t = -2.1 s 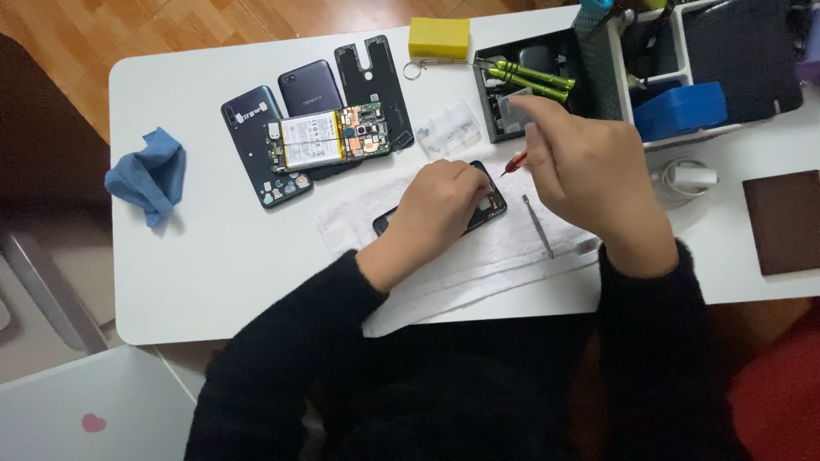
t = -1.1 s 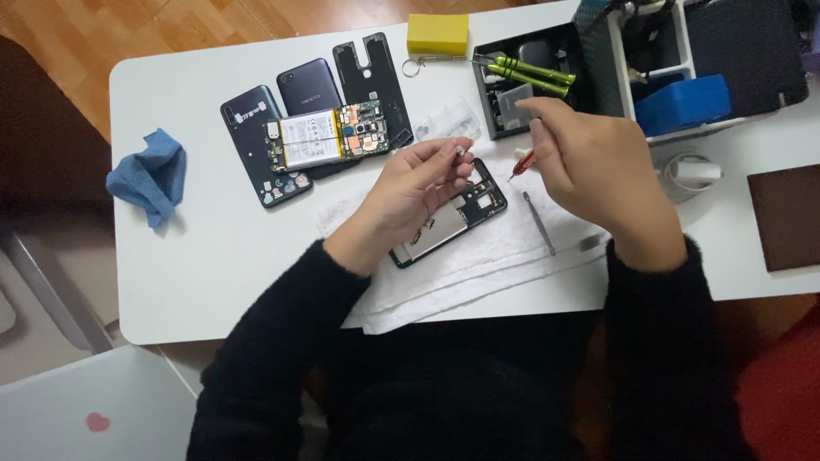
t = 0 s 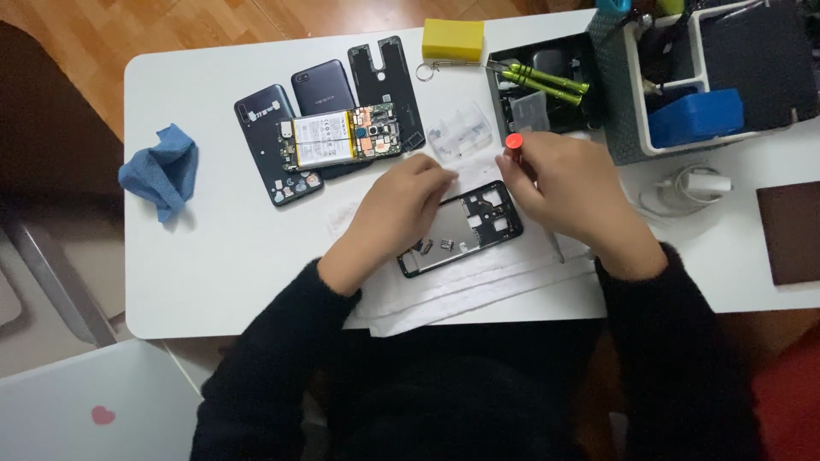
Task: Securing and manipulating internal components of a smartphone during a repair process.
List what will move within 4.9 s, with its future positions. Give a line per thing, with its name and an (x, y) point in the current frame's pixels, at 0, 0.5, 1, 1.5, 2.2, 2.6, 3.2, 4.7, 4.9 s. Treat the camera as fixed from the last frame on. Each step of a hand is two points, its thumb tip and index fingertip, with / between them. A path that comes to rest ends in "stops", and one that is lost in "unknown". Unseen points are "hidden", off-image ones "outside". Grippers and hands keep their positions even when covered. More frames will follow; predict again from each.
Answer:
red precision screwdriver: (516, 151) (509, 147) (509, 147) (507, 150) (505, 152) (508, 151) (529, 169) (511, 177) (511, 177)
black phone frame with silver plate: (459, 229) (459, 229) (459, 229) (459, 229) (459, 229) (459, 229) (459, 229) (316, 114) (247, 97)
small clear plastic parts box: (460, 133) (460, 133) (467, 115) (468, 109) (462, 105) (463, 108) (458, 123) stops
left hand: (442, 189)/(453, 184) (440, 158)/(453, 149) (453, 145)/(456, 143) (454, 129)/(463, 124) (456, 125)/(464, 126) (454, 125)/(467, 120) (460, 154)/(464, 150) (347, 159)/(310, 96) (284, 129)/(231, 86)
right hand: (507, 158)/(515, 171) (502, 157)/(511, 171) (503, 159)/(514, 170) (502, 160)/(513, 173) (501, 163)/(512, 171) (503, 162)/(514, 171) (528, 178)/(543, 185) (514, 183)/(539, 191) (515, 183)/(535, 190)

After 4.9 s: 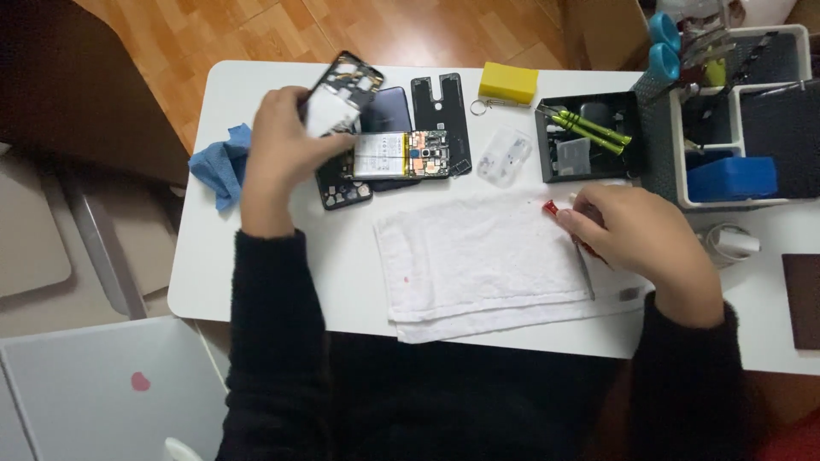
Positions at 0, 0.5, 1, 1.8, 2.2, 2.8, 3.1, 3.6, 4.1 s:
black phone frame with silver plate: (333, 108) (311, 123) (324, 119) stops
opened phone with battery and circuit board: (396, 155) (396, 155) (396, 155) (407, 163) (411, 160) (472, 208) (498, 234) stops
left hand: (351, 140)/(311, 96) (333, 147)/(288, 112) (363, 143)/(323, 79) (411, 200)/(395, 145) (410, 195)/(407, 141) (466, 244)/(479, 178) (495, 271)/(504, 204) (495, 268)/(491, 233) (480, 244)/(481, 238)
right hand: (558, 216)/(575, 226) (556, 218)/(574, 227) (559, 214)/(579, 223) (556, 214)/(576, 227) (556, 214)/(576, 226) (558, 221)/(580, 224) (561, 222)/(578, 219) (551, 236)/(546, 231) (559, 223)/(554, 221)

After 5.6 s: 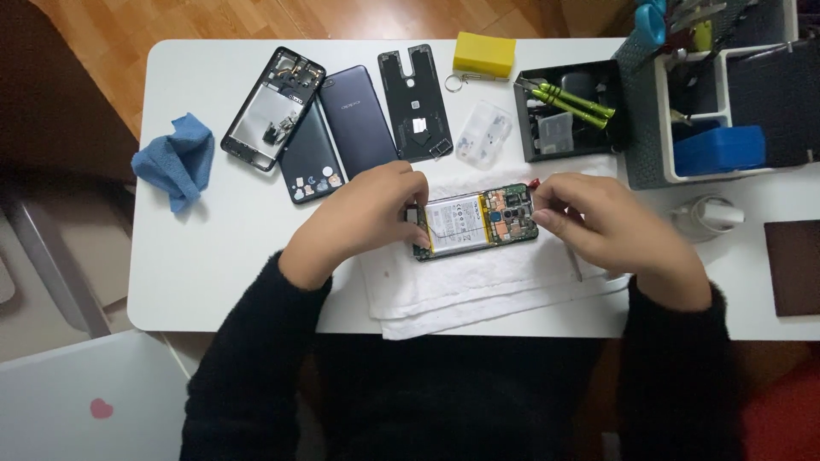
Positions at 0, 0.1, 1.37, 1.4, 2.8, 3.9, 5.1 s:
black speaker module with thin wire: (414, 215) (414, 217) (355, 138) (356, 142) (399, 245) stops
left hand: (421, 244)/(414, 213) (417, 245)/(412, 218) (335, 134)/(340, 132) (333, 135)/(339, 134) (412, 260)/(423, 203) (414, 246)/(419, 199) (490, 223)/(499, 218)
right hand: (537, 219)/(543, 222) (539, 217)/(542, 219) (545, 183)/(547, 185) (546, 183)/(548, 185) (519, 257)/(510, 248) (533, 200)/(527, 191) (536, 215)/(530, 208)

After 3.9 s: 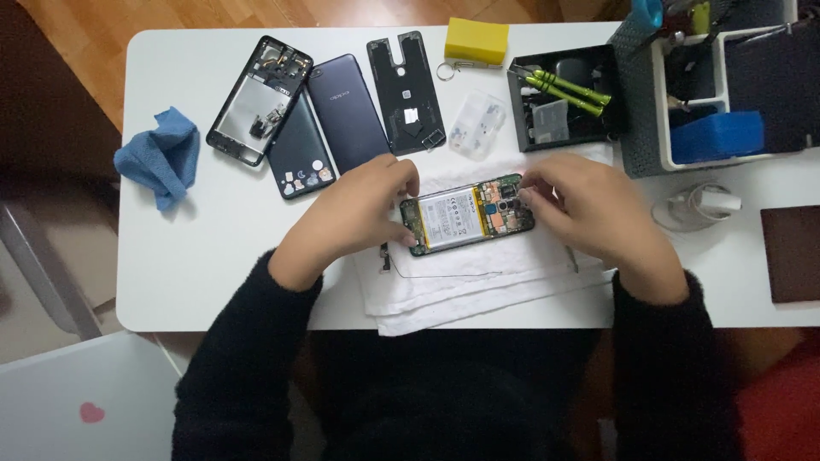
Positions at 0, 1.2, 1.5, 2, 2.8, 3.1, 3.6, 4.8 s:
opened phone with battery and circuit board: (466, 214) (479, 208) (484, 206) (486, 207) (485, 207) (475, 206) (481, 207) (474, 212)
left hand: (408, 240)/(412, 191) (486, 214)/(495, 210) (484, 219)/(495, 217) (478, 220)/(493, 216) (497, 217)/(499, 212) (487, 218)/(500, 214) (489, 217)/(500, 215) (504, 254)/(498, 259)
right hand: (529, 191)/(523, 181) (532, 206)/(526, 199) (532, 203)/(524, 198) (532, 203)/(528, 200) (532, 202)/(527, 198) (531, 202)/(527, 198) (533, 201)/(525, 197) (538, 195)/(534, 194)

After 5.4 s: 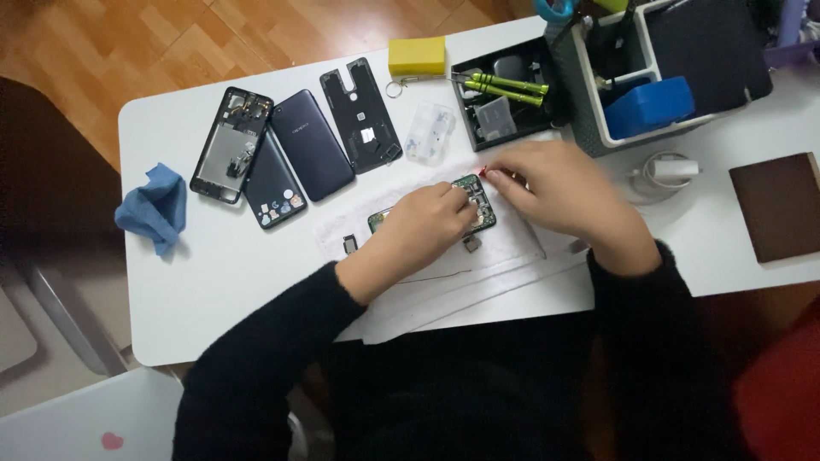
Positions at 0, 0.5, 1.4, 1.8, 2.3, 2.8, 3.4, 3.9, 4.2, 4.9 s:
opened phone with battery and circuit board: (442, 211) (445, 211) (454, 223) (451, 229) (435, 212) (434, 221) stops
left hand: (454, 217)/(467, 210) (465, 219)/(470, 215) (467, 206)/(474, 196) (458, 216)/(477, 187) (447, 253)/(445, 253) (429, 212)/(434, 197) (430, 192)/(436, 189) stops
right hand: (488, 174)/(485, 169) (488, 174)/(487, 171) (488, 173)/(485, 171) (493, 173)/(488, 167) (492, 175)/(486, 167) (476, 203)/(470, 190) (476, 181)/(465, 177) (457, 204)/(451, 186) (459, 204)/(454, 185) (457, 215)/(458, 201)

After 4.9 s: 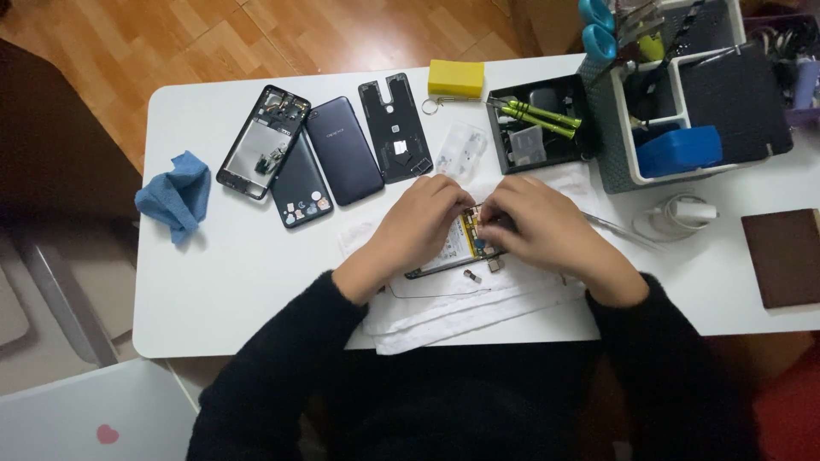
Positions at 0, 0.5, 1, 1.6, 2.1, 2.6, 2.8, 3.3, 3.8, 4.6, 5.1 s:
opened phone with battery and circuit board: (457, 241) (458, 235) (459, 235) (460, 236) (464, 237) (468, 234) (470, 230) (456, 235) (463, 230) (462, 230) (456, 231)
small black camera module: hidden (485, 276) (519, 274) stops
left hand: (458, 206)/(465, 204) (459, 255)/(455, 208) (465, 267)/(457, 206) (482, 267)/(468, 213) (487, 264)/(465, 214) (479, 254)/(472, 231) (472, 253)/(471, 246) (474, 259)/(482, 249) (477, 252)/(473, 244) (475, 255)/(473, 244) (478, 257)/(482, 244)
right hand: (486, 234)/(487, 220) (487, 263)/(496, 261) (533, 272)/(535, 266) (511, 246)/(508, 232) (500, 250)/(496, 240) (494, 244)/(491, 239) (494, 242)/(490, 237) (495, 241)/(496, 241) (496, 239)/(492, 235) stops

